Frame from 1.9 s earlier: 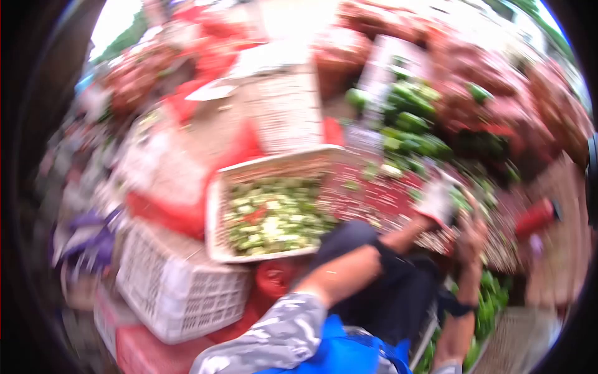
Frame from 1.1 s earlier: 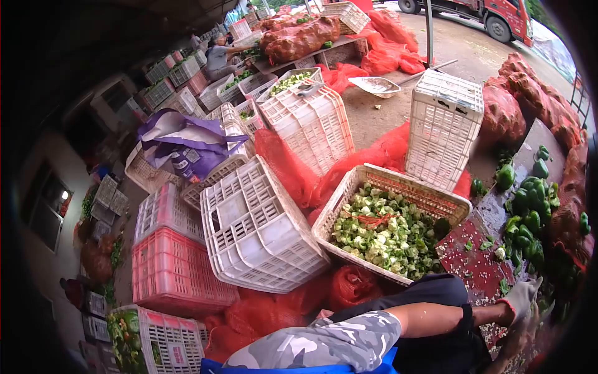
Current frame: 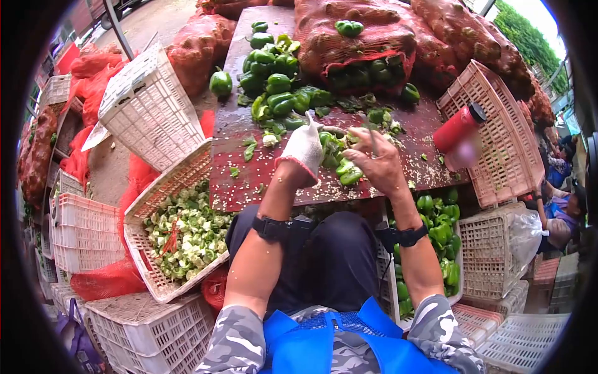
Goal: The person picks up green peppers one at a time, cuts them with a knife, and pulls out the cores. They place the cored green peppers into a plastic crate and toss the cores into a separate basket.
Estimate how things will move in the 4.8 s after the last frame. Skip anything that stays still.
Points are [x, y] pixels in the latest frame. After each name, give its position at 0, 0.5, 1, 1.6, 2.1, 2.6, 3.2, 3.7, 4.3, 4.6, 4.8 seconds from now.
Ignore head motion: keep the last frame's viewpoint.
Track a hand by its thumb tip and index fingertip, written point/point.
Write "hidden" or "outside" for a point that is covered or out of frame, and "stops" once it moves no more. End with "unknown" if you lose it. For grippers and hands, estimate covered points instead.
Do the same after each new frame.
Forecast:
small curved knife: [372, 138] [340, 144] [383, 115] [369, 150] [379, 149] [458, 234] hidden hidden [327, 147] [370, 134] [370, 129]
green bell pepper: [338, 155] [338, 161] [340, 163] [337, 156] [361, 163] [440, 243] [451, 273] [450, 271] hidden hidden hidden
green bell pepper: [280, 103] [280, 103] [280, 103] [280, 103] [280, 103] [280, 103] [280, 103] [280, 103] [321, 122] [327, 125] [327, 125]
green bell pepper: [278, 84] [278, 84] [278, 84] [278, 84] [278, 84] [278, 84] [278, 84] [278, 84] [278, 84] [293, 87] [288, 104]
left hand: [325, 129]/[323, 124] [326, 144]/[322, 140] [313, 130]/[330, 134] [304, 131]/[299, 132] [331, 124]/[352, 133] [318, 119]/[349, 124] [301, 115]/[331, 128] [229, 89]/[249, 96] [303, 125]/[310, 111] [284, 79]/[282, 71] [298, 83]/[293, 83]
right hand: [351, 153]/[353, 131] [338, 153]/[335, 138] [353, 131]/[357, 122] [349, 171]/[354, 162] [360, 166]/[361, 144] [433, 253]/[440, 233] [421, 288]/[437, 273] [427, 278]/[440, 265] [335, 160]/[336, 138] [370, 147]/[375, 130] [357, 141]/[363, 125]

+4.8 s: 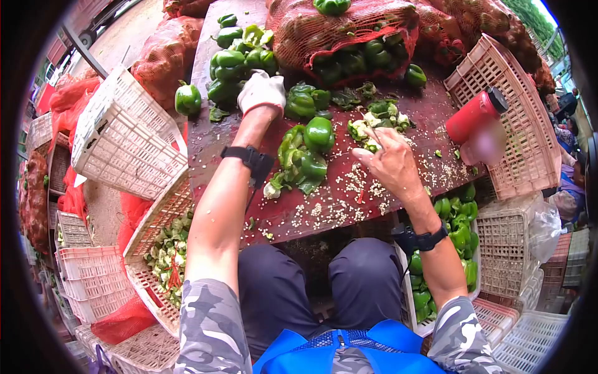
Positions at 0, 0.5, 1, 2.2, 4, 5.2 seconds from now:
small curved knife: [374, 137] [342, 114] [414, 151] hidden [409, 153] hidden
green bell pepper: [320, 134] [332, 140] [354, 151] [330, 151] [313, 159] [329, 159]
green bell pepper: [267, 111] [265, 151] [252, 180] stops
left hand: [275, 83]/[270, 84] [251, 124]/[251, 124] [335, 131]/[336, 119] [313, 170]/[306, 166] [294, 130]/[327, 141] [312, 142]/[312, 151]
right hand: [358, 155]/[364, 133] [331, 145]/[342, 127] [374, 178]/[370, 137] [377, 188]/[367, 183] [364, 185]/[368, 173] [353, 154]/[361, 138]

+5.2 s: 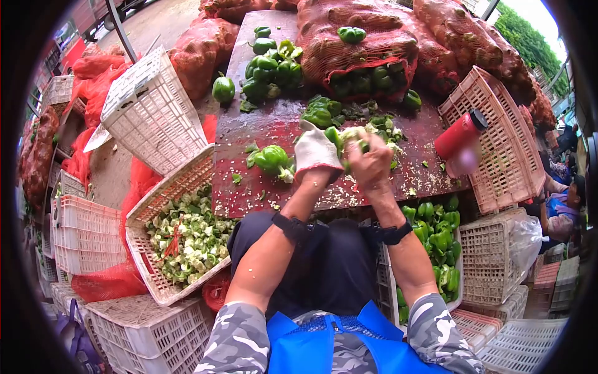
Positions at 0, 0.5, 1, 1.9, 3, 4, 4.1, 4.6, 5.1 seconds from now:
small curved knife: hidden [384, 124] [371, 142] hidden hidden [346, 137] [345, 140] [357, 136] [370, 133]
green bell pepper: [336, 145] [339, 151] [349, 154] [452, 253] hidden hidden hidden hidden hidden
green bell pepper: [271, 159] [271, 159] [271, 159] [271, 159] [280, 138] [324, 142] [328, 143] [328, 139] [339, 139]
left hand: [325, 131]/[323, 140] [312, 124]/[339, 130] [345, 139]/[347, 134] [259, 113]/[269, 112] [265, 112]/[286, 123] [311, 130]/[317, 128] [315, 129]/[322, 129] [313, 120]/[325, 124] [319, 131]/[321, 125]
right hand: [355, 138]/[362, 130] [353, 150]/[356, 135] [351, 155]/[351, 143] [448, 260]/[458, 251] [367, 178]/[376, 151] [351, 148]/[343, 175] [347, 152]/[345, 178] [360, 160]/[347, 170] [347, 147]/[348, 126]

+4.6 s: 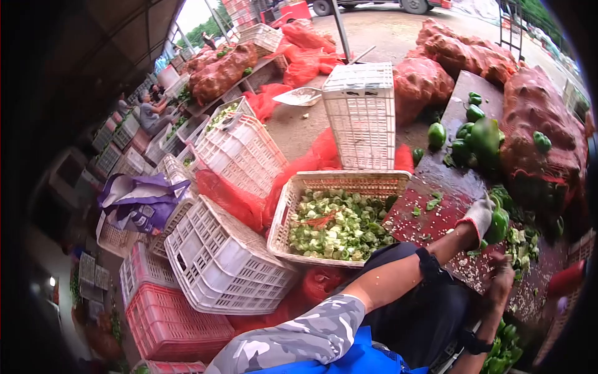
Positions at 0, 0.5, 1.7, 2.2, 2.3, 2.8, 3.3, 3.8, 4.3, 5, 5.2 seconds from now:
small curved knife: [516, 233] [524, 236] [525, 245] [515, 239] [513, 238] [503, 232] [516, 239] [532, 250] [531, 302] [514, 367] hidden
green bell pepper: [496, 224] [503, 229] [495, 239] [493, 236] [491, 240] [489, 236] [492, 238] [486, 233] [485, 243] [494, 361] outside
left hand: [494, 203]/[500, 211] [492, 214]/[495, 210] [488, 212]/[493, 224] [485, 225]/[486, 222] [482, 233]/[484, 228] [482, 236]/[480, 233] [490, 239]/[482, 225] [480, 199]/[499, 220] [492, 218]/[495, 228] [485, 198]/[490, 205] [477, 185]/[489, 200]
right hand: [506, 254]/[493, 257] [506, 237]/[514, 221] [508, 240]/[507, 233] [500, 244]/[510, 228] [497, 246]/[504, 228] [497, 240]/[503, 230] [500, 240]/[505, 238] [515, 243]/[515, 240] [500, 243]/[512, 236] [499, 362]/[506, 355] unknown

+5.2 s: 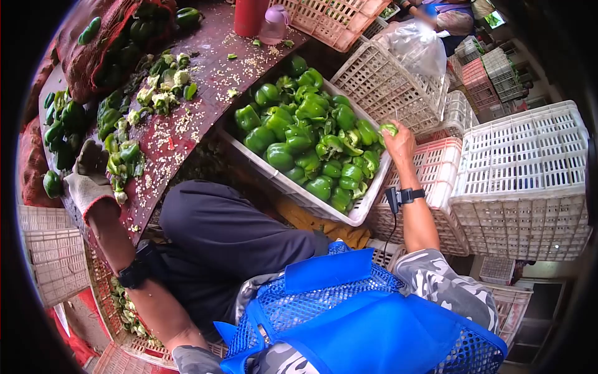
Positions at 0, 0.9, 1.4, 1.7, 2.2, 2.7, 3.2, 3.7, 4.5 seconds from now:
small curved knife: hidden hidden [249, 85] [170, 108] [93, 148] [121, 88] [287, 74] [335, 134] hidden
cut green pepper piece: [113, 150] [113, 150] [113, 150] [113, 150] [111, 152] [123, 118] [271, 99] [325, 160] hidden
left hand: [70, 167]/[89, 145] [70, 174]/[87, 153] [55, 216]/[65, 183] [55, 207]/[64, 178] [52, 207]/[65, 175] [56, 208]/[67, 175] [60, 195]/[68, 172] [65, 186]/[67, 171] [62, 196]/[67, 179]
right hand: [380, 132]/[387, 123] [367, 147]/[380, 144] [245, 116]/[249, 101] [117, 175]/[106, 137] [101, 161]/[105, 141] [119, 109]/[110, 108] [272, 96]/[263, 87] [329, 160]/[320, 149] [344, 211]/[347, 206]

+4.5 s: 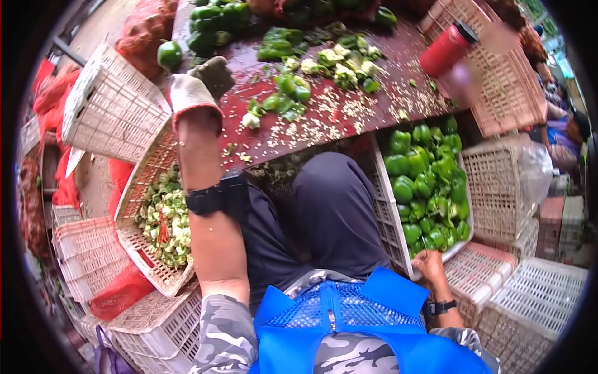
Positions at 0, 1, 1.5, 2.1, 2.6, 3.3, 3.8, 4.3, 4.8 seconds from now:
small curved knife: hidden hidden hidden hidden hidden hidden [240, 38] [262, 29] [280, 24]
pile of pepper cores and scraps: [346, 63] [346, 63] [352, 64] [311, 90] [227, 120] [170, 187] hidden hidden hidden
broken green pepper piece: [275, 47] [275, 47] [275, 47] [275, 47] [275, 47] [238, 54] [241, 62] hidden hidden
broken green pepper piece: hidden [290, 40] [290, 40] [290, 40] [290, 40] [290, 40] [290, 40] [290, 40] [277, 51]
left hand: [188, 74]/[206, 64] [277, 106]/[281, 97] [335, 54]/[340, 43] [321, 62]/[311, 53] [230, 96]/[227, 88] [146, 176]/[151, 176] [186, 105]/[194, 92] [106, 174]/[106, 157] [130, 153]/[129, 138]
right hand: [414, 263]/[418, 261] [370, 80]/[379, 37] [367, 86]/[356, 40] [318, 109]/[324, 52] [242, 138]/[234, 80] [234, 68]/[242, 44] [226, 55]/[229, 65] [209, 69]/[219, 57] [281, 48]/[283, 38]

